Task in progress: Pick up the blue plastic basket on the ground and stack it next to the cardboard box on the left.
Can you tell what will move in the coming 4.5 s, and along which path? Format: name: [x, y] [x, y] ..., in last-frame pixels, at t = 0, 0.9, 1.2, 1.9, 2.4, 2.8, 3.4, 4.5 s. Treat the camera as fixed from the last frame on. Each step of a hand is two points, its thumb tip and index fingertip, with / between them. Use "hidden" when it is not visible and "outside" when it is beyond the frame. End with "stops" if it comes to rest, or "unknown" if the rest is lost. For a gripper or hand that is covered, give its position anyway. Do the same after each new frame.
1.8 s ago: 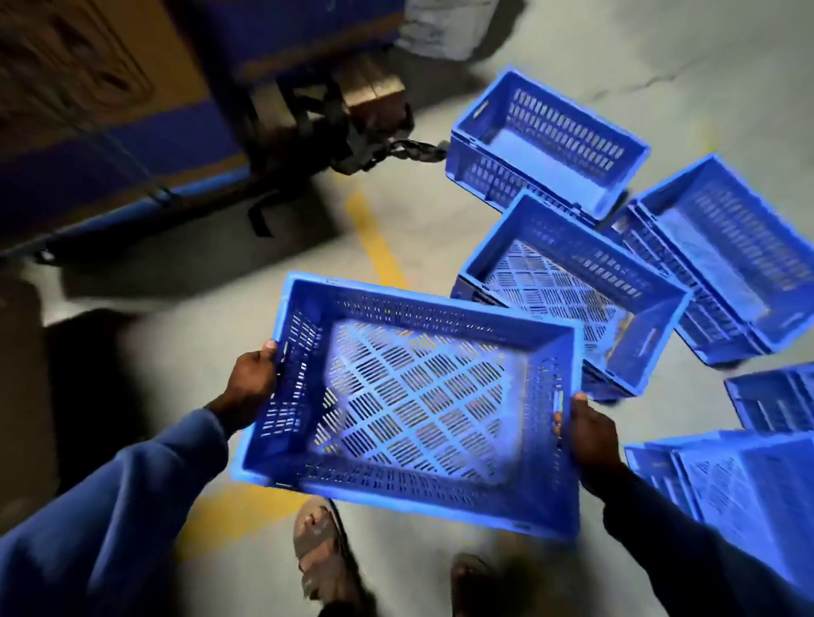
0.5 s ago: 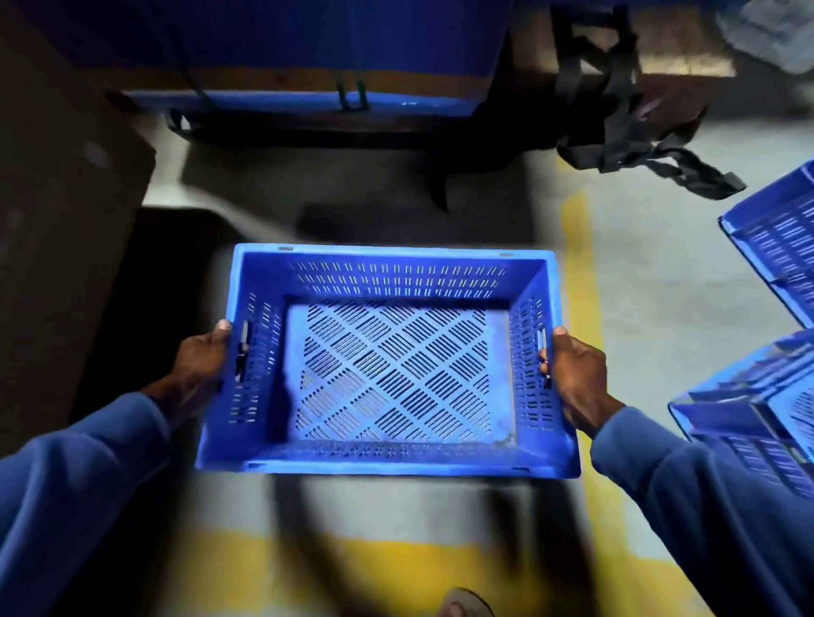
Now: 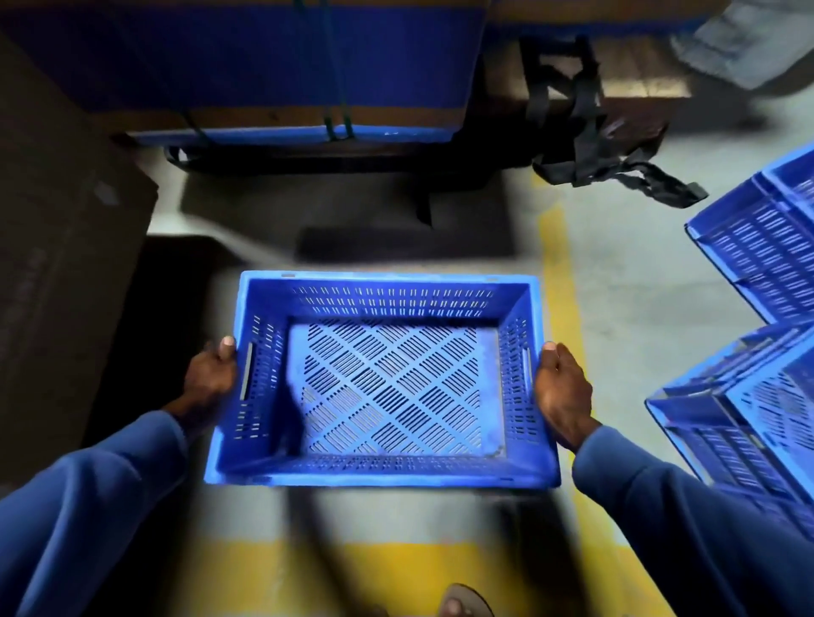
blue basket with lattice bottom: [384, 379] [366, 383] [366, 383] [366, 383] [366, 383] [366, 383] [366, 383] hidden
blue basket with stained lattice bottom: [750, 420] [750, 420] [750, 420] [688, 442] [732, 449] outside [618, 281] [388, 373]
left hand: [230, 337]/[232, 365] outside outside outside outside outside outside [154, 331]/[176, 373]
right hand: [550, 343]/[544, 352] outside outside outside outside unknown

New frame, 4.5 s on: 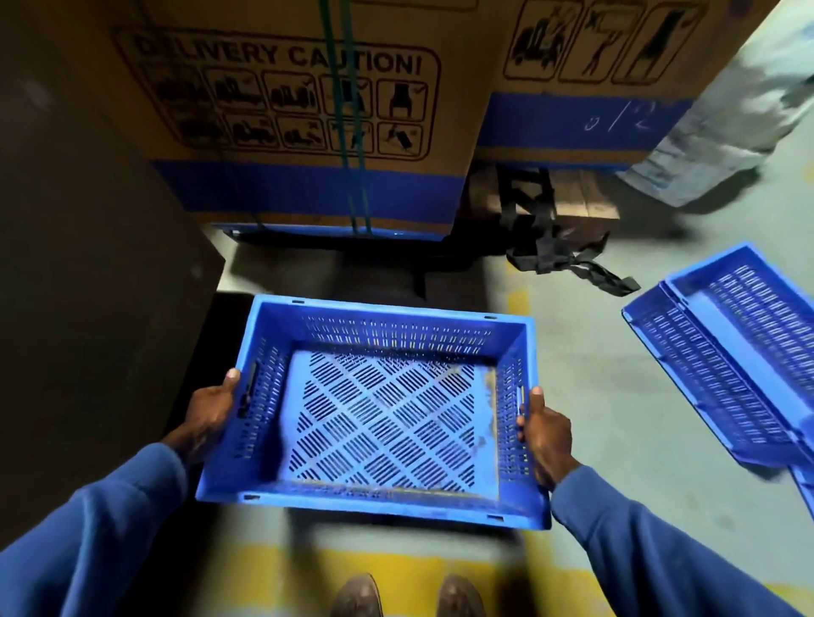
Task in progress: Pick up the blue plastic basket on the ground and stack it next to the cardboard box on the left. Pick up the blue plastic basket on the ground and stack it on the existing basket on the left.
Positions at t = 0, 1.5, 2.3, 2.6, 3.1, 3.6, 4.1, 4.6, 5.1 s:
blue basket with stained lattice bottom: [384, 413] [354, 403] stops
blue basket with solid bottom: [738, 356] [738, 356] [738, 356] [738, 356] [762, 352] [786, 331] outside outside outside
left hand: [234, 373]/[238, 403] outside/[773, 172] outside outside [723, 276]/[695, 270] [733, 239]/[714, 255] outside outside outside
right hand: [537, 383]/[517, 424] outside outside outside outside outside outside outside unknown

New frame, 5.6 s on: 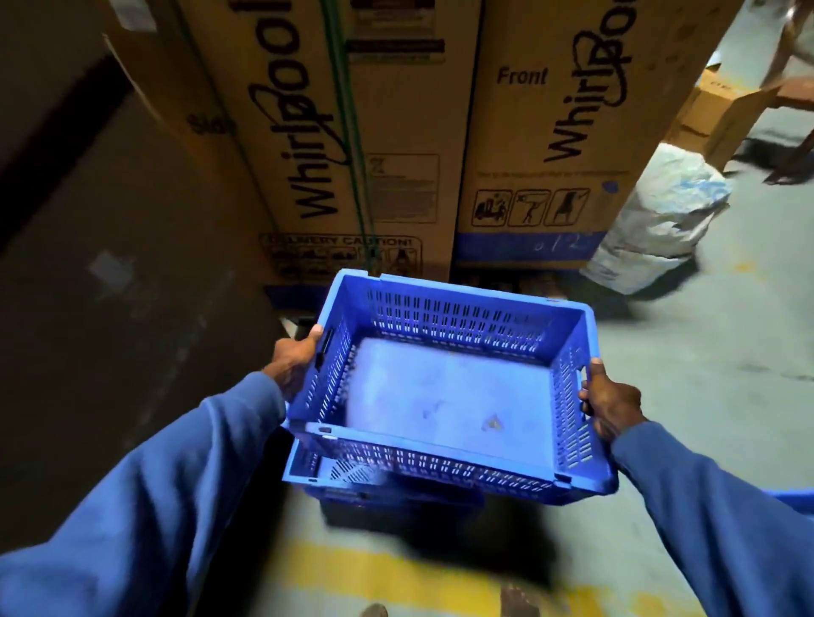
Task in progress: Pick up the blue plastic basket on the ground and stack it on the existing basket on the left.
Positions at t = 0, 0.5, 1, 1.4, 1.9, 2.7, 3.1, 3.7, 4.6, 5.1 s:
blue basket with solid bottom: [452, 388] [392, 417] [387, 408] [385, 418] [385, 417] [404, 412] stops
left hand: [325, 325]/[318, 356] [282, 387]/[283, 415] [284, 373]/[285, 397] [282, 380]/[284, 406] [281, 383]/[283, 409] [316, 371]/[296, 352] [373, 379]/[356, 336] [600, 587]/[573, 472] unknown
right hand: [590, 358]/[581, 389] [496, 384]/[489, 411] [487, 378]/[479, 406] [486, 391]/[479, 418] [488, 390]/[478, 418] [459, 390]/[485, 372] [447, 396]/[480, 363] outside/[788, 575] unknown

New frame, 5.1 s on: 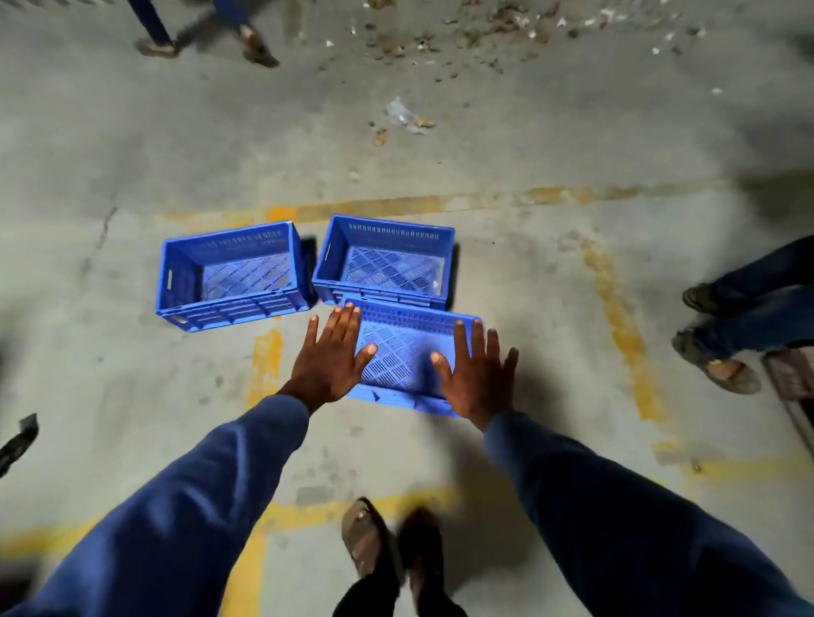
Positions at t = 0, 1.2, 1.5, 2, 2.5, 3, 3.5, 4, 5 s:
bright blue basket with lattice bottom: [404, 359] [399, 351] [395, 329] [343, 271] [198, 277] outside outside outside outside
left hand: [369, 344]/[353, 310] [336, 322]/[339, 338] [311, 296]/[316, 314] [184, 242]/[202, 264] outside outside unknown
right hand: [435, 359]/[458, 338] [476, 341]/[469, 356] [486, 309]/[479, 330] [459, 204]/[457, 232] [277, 140]/[294, 173] outside outside outside outside

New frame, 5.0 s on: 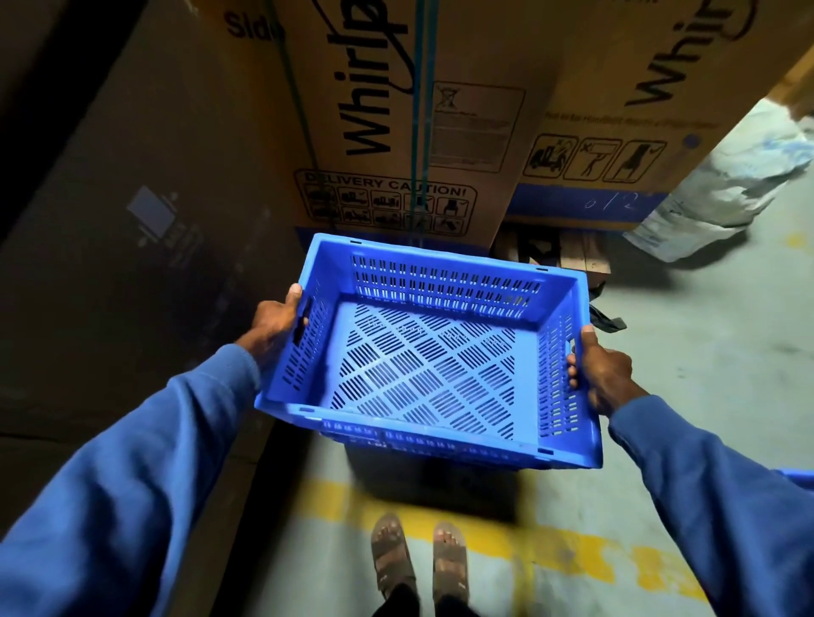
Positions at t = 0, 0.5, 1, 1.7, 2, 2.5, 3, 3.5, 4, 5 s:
bright blue basket with lattice bottom: [435, 354] [441, 353] [415, 438] stops
left hand: [301, 284]/[306, 323] [304, 288]/[311, 325] [338, 276]/[315, 251] [666, 287]/[655, 215] outside outside outside outside outside outside
right hand: [583, 327]/[571, 356] [586, 324]/[571, 356] [546, 325]/[579, 306] [756, 322]/outside outside outside outside outside outside outside

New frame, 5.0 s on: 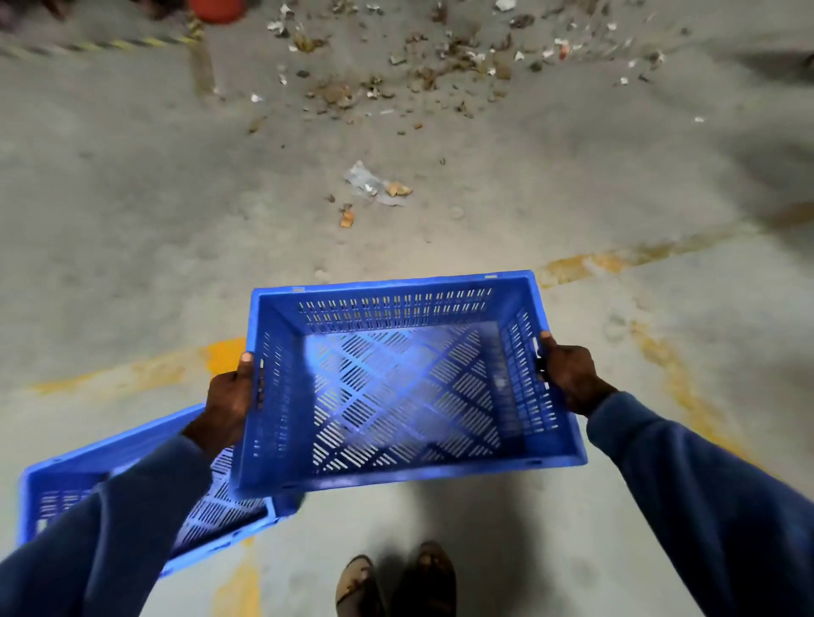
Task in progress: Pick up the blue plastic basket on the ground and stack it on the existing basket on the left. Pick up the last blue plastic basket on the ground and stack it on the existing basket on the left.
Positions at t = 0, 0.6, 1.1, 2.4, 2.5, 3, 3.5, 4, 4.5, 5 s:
blue lattice basket with white mark: [404, 384] [278, 458] hidden hidden hidden hidden hidden hidden hidden hidden
left hand: [251, 351]/[267, 379] outside unknown
right hand: [542, 325]/[540, 373] [558, 221]/[574, 278] outside unknown

